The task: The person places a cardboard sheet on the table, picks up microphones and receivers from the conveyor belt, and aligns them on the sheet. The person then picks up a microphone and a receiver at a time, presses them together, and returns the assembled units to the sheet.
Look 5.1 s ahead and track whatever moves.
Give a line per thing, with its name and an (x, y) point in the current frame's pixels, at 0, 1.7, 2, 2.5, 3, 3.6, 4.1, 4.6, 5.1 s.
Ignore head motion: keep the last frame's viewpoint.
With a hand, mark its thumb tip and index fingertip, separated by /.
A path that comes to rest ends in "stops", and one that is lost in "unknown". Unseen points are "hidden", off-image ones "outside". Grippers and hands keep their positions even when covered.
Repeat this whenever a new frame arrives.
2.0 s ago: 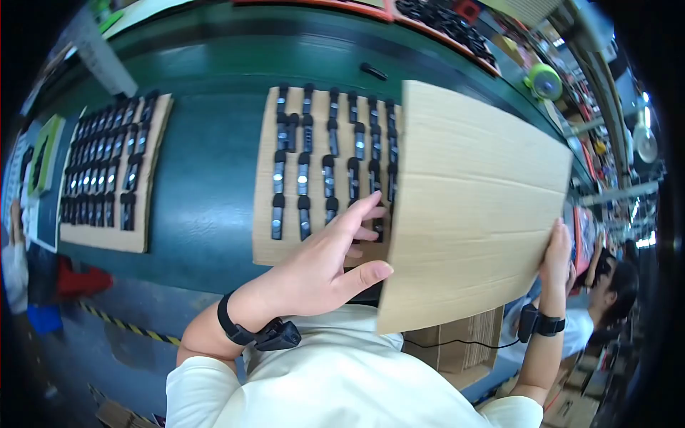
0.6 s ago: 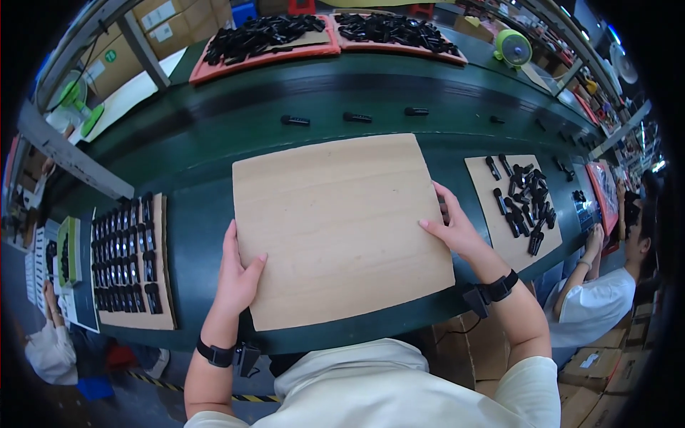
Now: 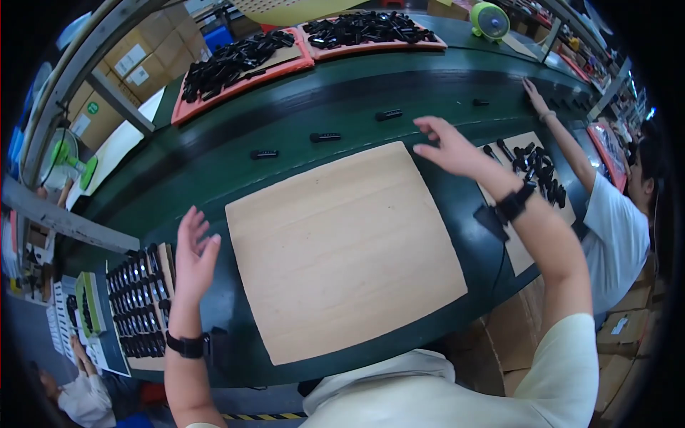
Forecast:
cardboard sheet: (342, 251) (342, 251) (342, 251) (342, 251) (327, 258) (349, 250) (352, 254) (341, 250) (341, 250)
small black microphone: (264, 154) (169, 199) (171, 197) (169, 210) (267, 307) (290, 297) (275, 313) (225, 405) (253, 301)
small black microphone: (325, 137) (262, 158) (264, 125) (481, 221) (446, 269) (469, 261) (482, 257) (485, 300) (430, 252)
left hand: (217, 240)/(195, 208) (179, 199)/(184, 189) (184, 195)/(186, 190) (157, 212)/(164, 205) (215, 317)/(216, 304) (242, 310)/(240, 297) (240, 309)/(240, 299) (213, 354)/(206, 341) (273, 304)/(263, 288)
right hand: (418, 150)/(414, 121) (291, 160)/(295, 148) (296, 117)/(299, 109) (464, 230)/(462, 221) (418, 281)/(433, 264) (443, 270)/(457, 255) (461, 262)/(467, 252) (489, 278)/(484, 262) (463, 264)/(454, 240)

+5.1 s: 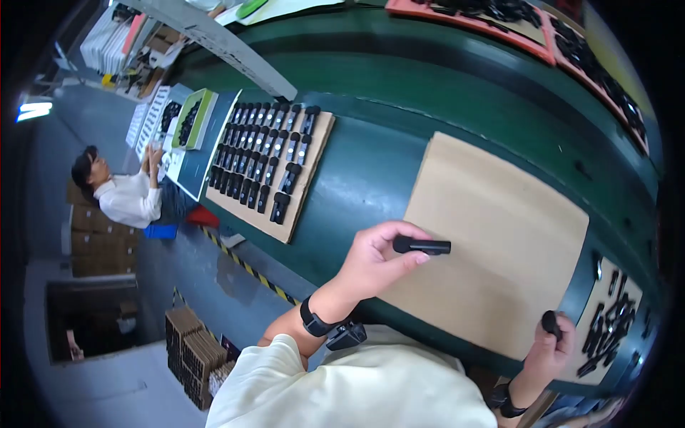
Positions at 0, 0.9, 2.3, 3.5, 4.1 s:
small black microphone: (422, 246) (139, 293) hidden (449, 148) (445, 157)
small black microphone: (551, 325) (219, 411) hidden (466, 154) (463, 168)
left hand: (421, 251)/(424, 231) (198, 305)/(190, 279) (558, 328)/(596, 288) (440, 185)/(444, 174) (433, 191)/(446, 170)
right hand: (547, 344)/(556, 320) (287, 389)/(291, 373) (606, 352)/(640, 315) (463, 193)/(464, 177) (459, 204)/(461, 162)

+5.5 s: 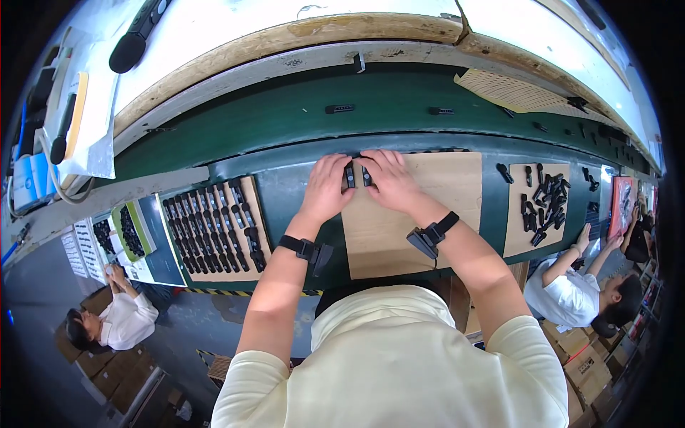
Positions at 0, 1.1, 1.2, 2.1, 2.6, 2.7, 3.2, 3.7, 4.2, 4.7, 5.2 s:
small black microphone: (340, 108) (309, 114) (306, 116) (395, 283) (440, 327) (437, 329) (431, 335) (440, 322) (410, 227) (388, 175) (385, 178)
small black microphone: (441, 110) (437, 118) (460, 143) (476, 276) (500, 325) (499, 329) (492, 336) (488, 326) (437, 224) (403, 173) (401, 181)
left hand: (350, 190)/(349, 159) (309, 124)/(305, 106) (304, 123)/(301, 108) (388, 282)/(384, 264) (421, 314)/(430, 306) (420, 316)/(429, 308) (418, 318)/(426, 312) (421, 307)/(435, 301) (417, 256)/(424, 242) (385, 193)/(388, 189) (382, 196)/(386, 187)
right hand: (372, 185)/(360, 160) (438, 127)/(440, 116) (455, 150)/(459, 140) (461, 267)/(465, 252) (476, 307)/(485, 296) (475, 310)/(484, 300) (472, 313)/(482, 304) (474, 302)/(482, 295) (439, 252)/(445, 241) (402, 189)/(400, 180) (402, 193)/(395, 172)

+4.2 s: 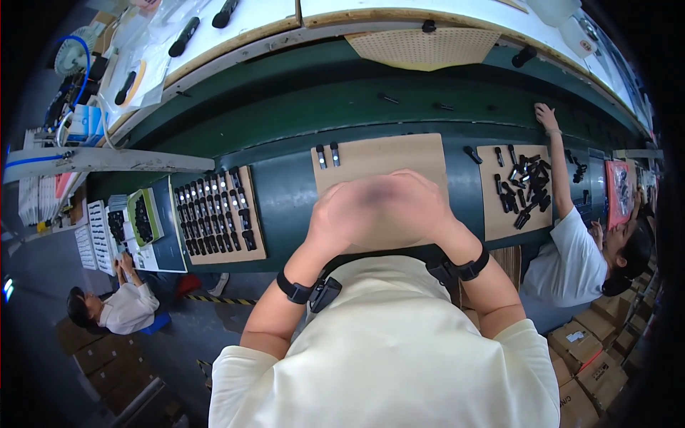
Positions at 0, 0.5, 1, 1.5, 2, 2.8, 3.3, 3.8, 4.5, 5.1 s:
small black microphone: (357, 180) (353, 156) (352, 160) (353, 155) stops
small black microphone: (378, 174) (365, 154) (366, 162) (364, 154) stops
small black microphone: (387, 97) (387, 97) (387, 97) (387, 97) (387, 97) (331, 94) (318, 101) (339, 188) (354, 268) (353, 259)
small black microphone: (443, 106) (443, 106) (443, 106) (443, 106) (443, 106) (399, 109) (431, 162) (410, 193) (413, 247) (413, 241)
left hand: (366, 206)/(367, 188) (355, 176)/(356, 171) (355, 181)/(356, 172) (350, 170)/(353, 144) (350, 169)/(351, 141) (320, 119)/(324, 105) (314, 121)/(314, 110) (336, 208)/(332, 188) (350, 240)/(346, 224) (352, 237)/(349, 223)
right hand: (385, 200)/(384, 184) (371, 173)/(368, 164) (373, 177)/(363, 158) (370, 168)/(360, 141) (370, 168)/(360, 140) (403, 134)/(403, 124) (433, 187)/(433, 176) (407, 212)/(406, 191) (404, 238)/(404, 222) (405, 236)/(407, 219)

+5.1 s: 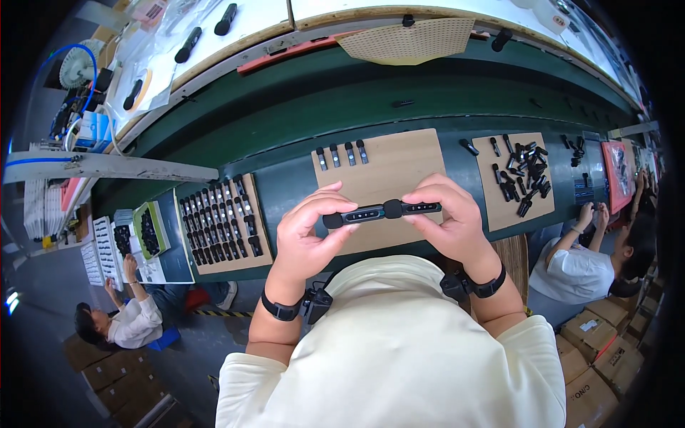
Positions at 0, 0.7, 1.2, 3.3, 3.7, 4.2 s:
small black microphone: (353, 216) (355, 205) (372, 192) (375, 148) stops
small black microphone: (412, 208) (414, 196) (388, 191) (388, 147) stops
left hand: (355, 223)/(351, 207) (355, 214)/(360, 199) (368, 205)/(368, 190) (375, 165)/(374, 136) (365, 158)/(359, 131) (294, 145)/(287, 133)
right hand: (407, 219)/(406, 199) (416, 211)/(415, 195) (392, 200)/(386, 186) (392, 164)/(381, 137) (405, 154)/(400, 128) (470, 158)/(473, 149)

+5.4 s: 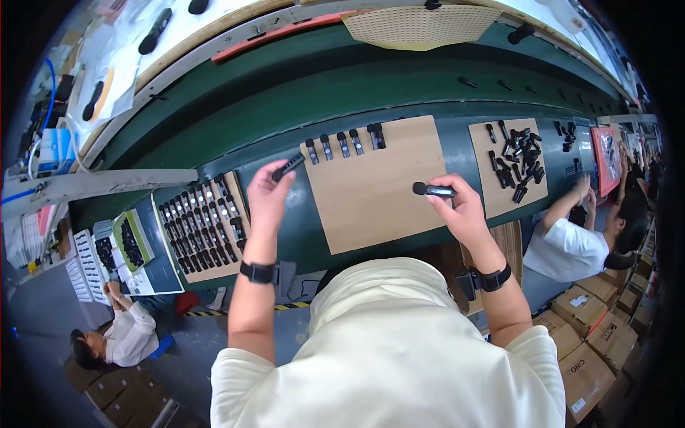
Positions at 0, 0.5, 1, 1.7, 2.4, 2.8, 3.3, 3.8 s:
small black microphone: (287, 167) (367, 247) (394, 250) (394, 239) (412, 202) (406, 151) (397, 143) (395, 146)
small black microphone: (435, 190) (430, 223) (436, 222) (444, 220) (422, 201) (413, 152) (405, 145) (407, 148)
left hand: (291, 174)/(285, 162) (356, 237)/(352, 222) (372, 244)/(375, 229) (378, 237)/(388, 224) (399, 210)/(408, 192) (402, 166)/(404, 156) (397, 166)/(401, 157) (394, 161)/(396, 153)
right hand: (431, 200)/(433, 185) (422, 231)/(421, 211) unknown

